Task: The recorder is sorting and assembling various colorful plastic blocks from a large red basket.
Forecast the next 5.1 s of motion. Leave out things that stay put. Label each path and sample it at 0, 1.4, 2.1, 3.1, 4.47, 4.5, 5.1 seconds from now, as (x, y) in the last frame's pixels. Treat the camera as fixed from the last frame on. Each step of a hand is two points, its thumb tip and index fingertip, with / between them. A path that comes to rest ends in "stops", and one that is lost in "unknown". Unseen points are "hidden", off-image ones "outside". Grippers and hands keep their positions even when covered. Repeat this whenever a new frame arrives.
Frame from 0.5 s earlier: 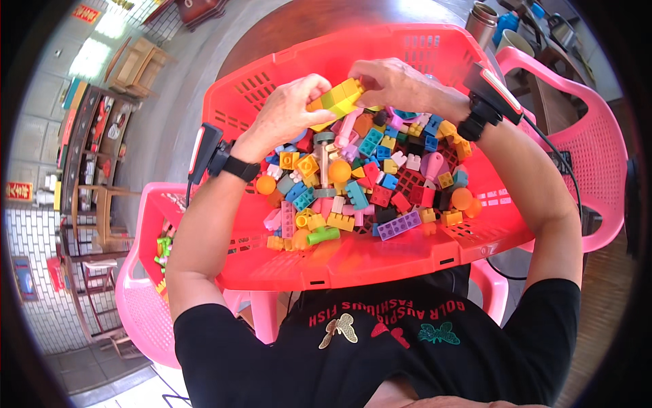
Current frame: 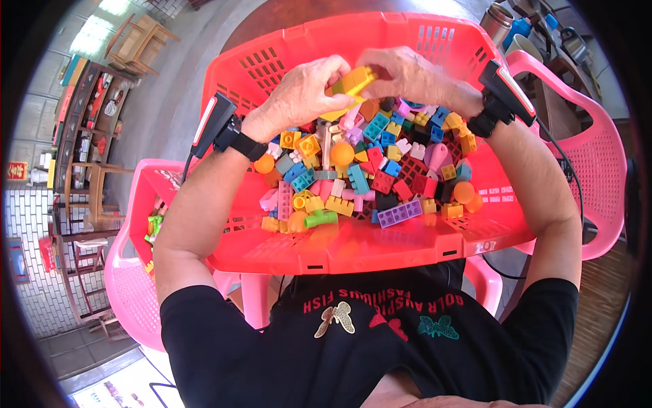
stack of yellow blocks: (348, 89) (313, 59) (357, 65) (368, 82) (359, 88) (359, 88) (365, 93)
small bright yellow block: hidden hidden hidden (304, 40) (342, 52) (340, 52) (346, 57)
small golden yellow block: hidden hidden hidden (382, 111) (373, 118) (373, 118) (378, 125)
left hand: (352, 100)/(344, 74) (313, 76)/(303, 64) (323, 98)/(312, 91) (301, 52)/(307, 32) (347, 62)/(341, 40) (347, 63)/(340, 40) (350, 73)/(341, 46)
right hand: (365, 90)/(363, 69) (402, 88)/(397, 88) (379, 72)/(376, 52) (366, 82)/(366, 66) (355, 86)/(357, 62) (355, 84)/(357, 58) (355, 81)/(342, 37)

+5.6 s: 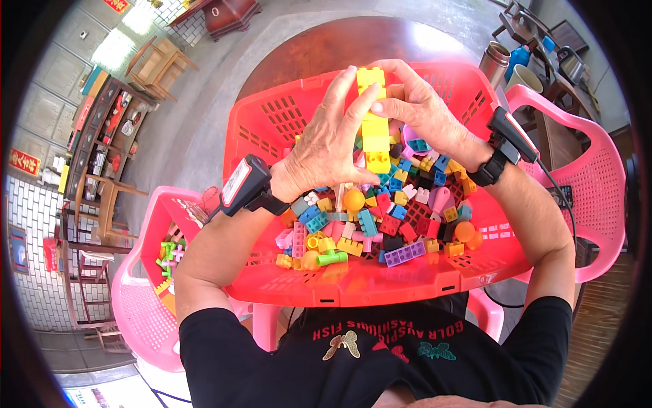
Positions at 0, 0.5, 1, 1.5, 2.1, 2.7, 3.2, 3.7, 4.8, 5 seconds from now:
stack of yellow blocks: (374, 122) (378, 105) (371, 128) (367, 132) (366, 115) (378, 111) (375, 95) (374, 123) (373, 141) (372, 136)
small bright yellow block: (371, 81) (376, 67) (368, 90) (364, 90) hidden hidden hidden (355, 101) (357, 115) (356, 109)
small golden yellow block: (378, 161) (406, 193) (406, 193) (406, 193) (406, 193) (406, 193) (371, 149) (323, 99) (345, 97) (345, 93)
left hand: (376, 176)/(371, 79) (373, 150)/(354, 72) (374, 158)/(359, 70) (376, 157)/(362, 72) (377, 143)/(360, 64) (379, 178)/(398, 158) (398, 190)/(415, 179) (331, 113)/(327, 87) (351, 111)/(347, 78) (338, 98)/(347, 78)
right hand: (371, 104)/(368, 71) (376, 89)/(372, 60) (368, 115)/(363, 77) (363, 140)/(358, 75) (358, 108)/(358, 72) (381, 137)/(372, 87) (384, 120)/(369, 79) (374, 131)/(361, 83) (370, 143)/(360, 82) (370, 140)/(362, 79)

